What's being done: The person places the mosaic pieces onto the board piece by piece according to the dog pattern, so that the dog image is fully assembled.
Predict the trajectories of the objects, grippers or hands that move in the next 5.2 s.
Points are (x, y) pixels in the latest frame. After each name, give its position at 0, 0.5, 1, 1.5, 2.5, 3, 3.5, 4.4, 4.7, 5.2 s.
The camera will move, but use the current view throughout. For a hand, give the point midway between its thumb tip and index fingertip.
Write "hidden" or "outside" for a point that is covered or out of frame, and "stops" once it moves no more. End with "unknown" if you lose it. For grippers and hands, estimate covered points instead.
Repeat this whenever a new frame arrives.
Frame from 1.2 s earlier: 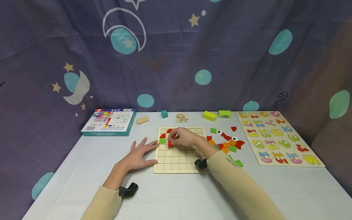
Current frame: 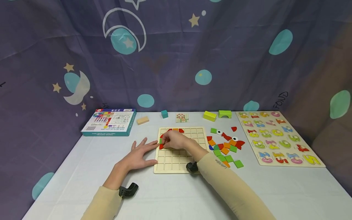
right hand: (168, 147) (167, 147) (182, 138) (205, 133) (217, 143) (215, 144) (218, 140) (223, 133) stops

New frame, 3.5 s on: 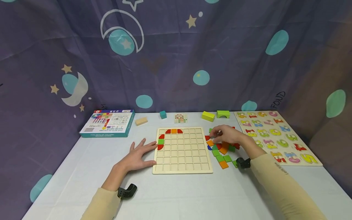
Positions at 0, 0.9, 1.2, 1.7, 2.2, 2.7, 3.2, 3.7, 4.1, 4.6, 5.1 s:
white round eye mosaic piece: hidden (218, 132) (217, 132) (217, 131) (200, 131) (183, 131) (173, 133) (169, 135) stops
right hand: (217, 140) (222, 133) (221, 133) (221, 131) (204, 130) (187, 131) (177, 132) (173, 135) (172, 135) (172, 136) (187, 133)

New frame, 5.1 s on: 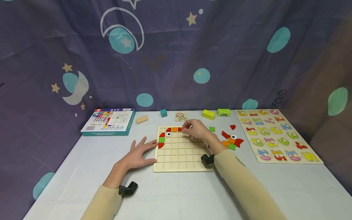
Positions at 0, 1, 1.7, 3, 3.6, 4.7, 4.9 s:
white round eye mosaic piece: (234, 137) (234, 137) (234, 136) (204, 132) (186, 134) (181, 134) (181, 134)
right hand: (187, 131) (231, 133) (239, 137) (209, 131) (190, 132) (185, 133) (185, 134)

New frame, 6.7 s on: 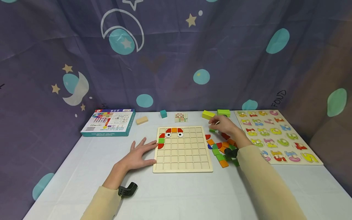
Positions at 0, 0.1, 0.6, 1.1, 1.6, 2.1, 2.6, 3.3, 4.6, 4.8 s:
red triangle mosaic piece: (223, 134) (223, 134) (223, 134) (223, 133) (223, 133) (217, 132) (201, 131) (181, 133) (174, 136) (174, 136)
right hand: (215, 126) (216, 126) (220, 129) (226, 133) (227, 134) (222, 131) (205, 129) (185, 131) (178, 135) (181, 133)

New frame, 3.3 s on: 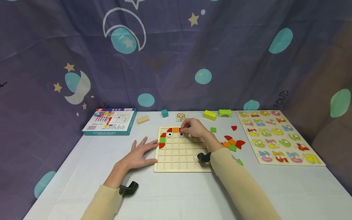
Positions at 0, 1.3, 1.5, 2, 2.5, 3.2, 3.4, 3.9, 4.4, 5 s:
red triangle mosaic piece: (182, 133) (175, 135) stops
right hand: (186, 131) (180, 135) (182, 133) (197, 128) (210, 130) (221, 136) (223, 139) (224, 142) (225, 146) (222, 140)

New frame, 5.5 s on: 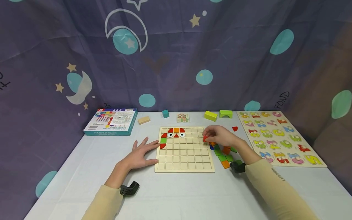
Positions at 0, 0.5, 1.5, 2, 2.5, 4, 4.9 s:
red quarter-circle mosaic piece: (205, 139) (194, 139) (183, 140) stops
right hand: (209, 139) (198, 139) (186, 140) (186, 140) (194, 135) (214, 138) (209, 137)

